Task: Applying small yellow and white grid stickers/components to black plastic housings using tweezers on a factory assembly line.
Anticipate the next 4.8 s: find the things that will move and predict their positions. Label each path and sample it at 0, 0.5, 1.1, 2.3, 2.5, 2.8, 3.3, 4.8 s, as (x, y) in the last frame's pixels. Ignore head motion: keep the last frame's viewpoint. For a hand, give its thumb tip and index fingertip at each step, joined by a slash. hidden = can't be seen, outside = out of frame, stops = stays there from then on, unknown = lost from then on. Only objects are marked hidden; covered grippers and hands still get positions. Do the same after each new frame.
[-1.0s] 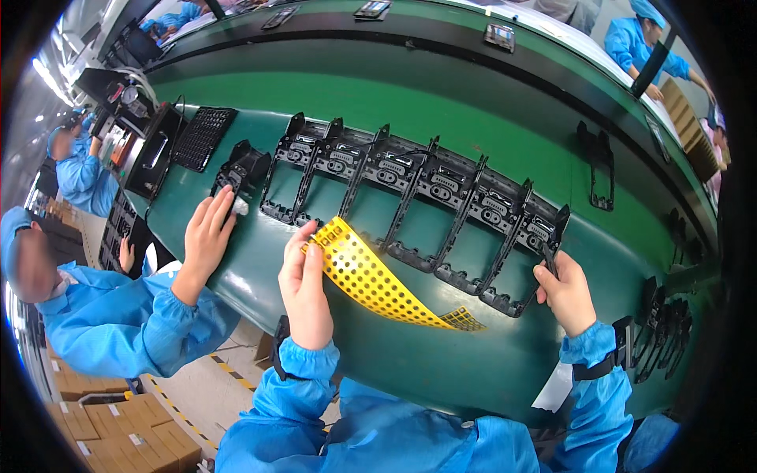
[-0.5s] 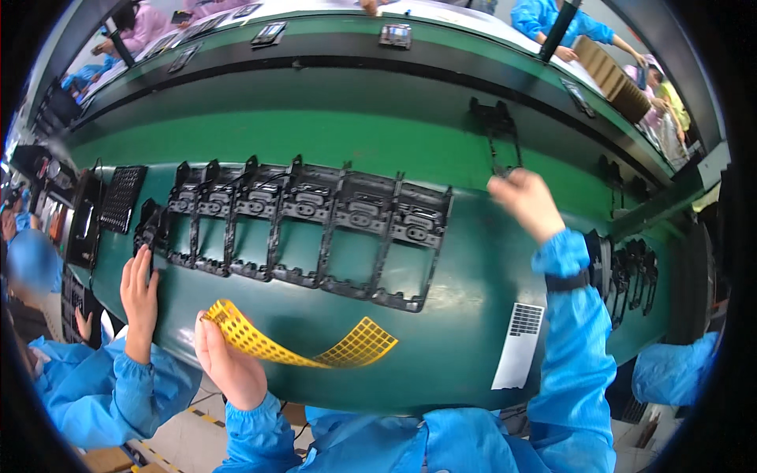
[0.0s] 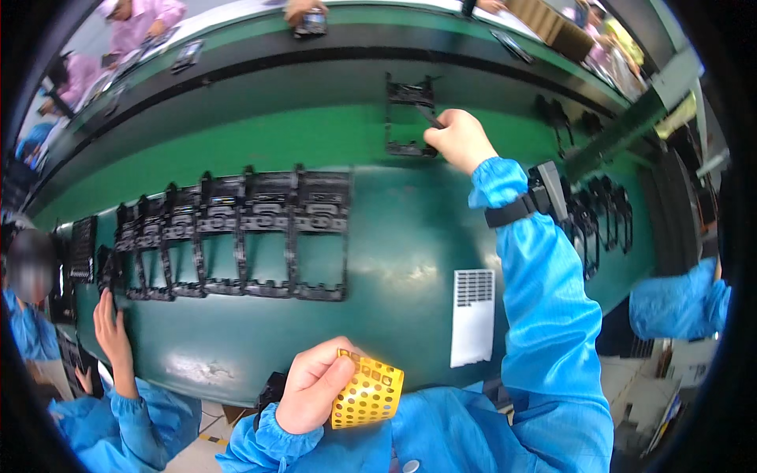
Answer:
black plastic housing: (410, 112) (404, 280) stops
yellow sticker sheet with black dots: (367, 393) (431, 415) (433, 396) (432, 398) (433, 397) (434, 398) (435, 400) (439, 394)
black tweezers: (432, 119) (434, 333) (519, 304) (515, 294) (512, 294) (511, 295) (510, 295) (520, 293)
left hand: (350, 358)/(356, 375) (446, 407)/(443, 403) (447, 356)/(443, 350) (449, 353)/(446, 346) (450, 352)/(447, 344) (450, 352)/(447, 344) (450, 347)/(450, 336) (454, 350)/(450, 343)
right hand: (433, 138)/(443, 135) (435, 336)/(442, 317) (516, 304)/(513, 298) (505, 300)/(506, 285) (504, 301)/(507, 287) (501, 302)/(504, 289) (501, 300)/(503, 289) (513, 297)/(517, 286)

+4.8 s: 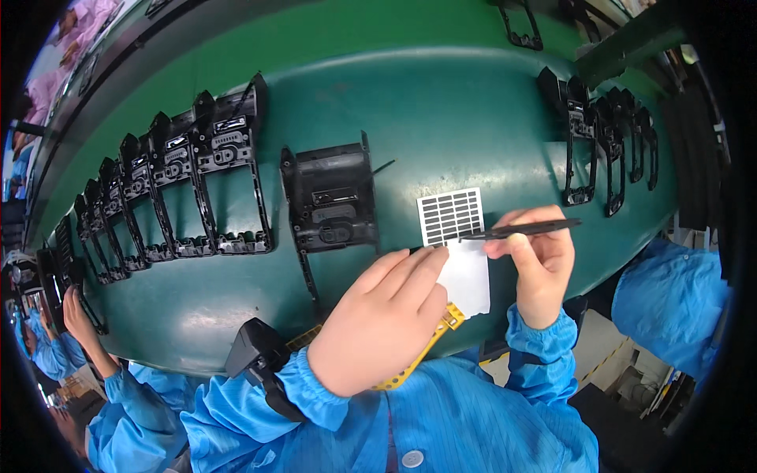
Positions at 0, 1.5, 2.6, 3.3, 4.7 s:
yellow sticker sheet with black dots: (405, 370) hidden (324, 345) (318, 345) (328, 345)
black tweezers: (522, 229) (394, 244) (381, 273) (371, 277) (423, 210)
right hand: (512, 236)/(517, 219) (367, 250)/(379, 232) (369, 282)/(387, 252) (360, 284)/(377, 259) (412, 219)/(421, 198)

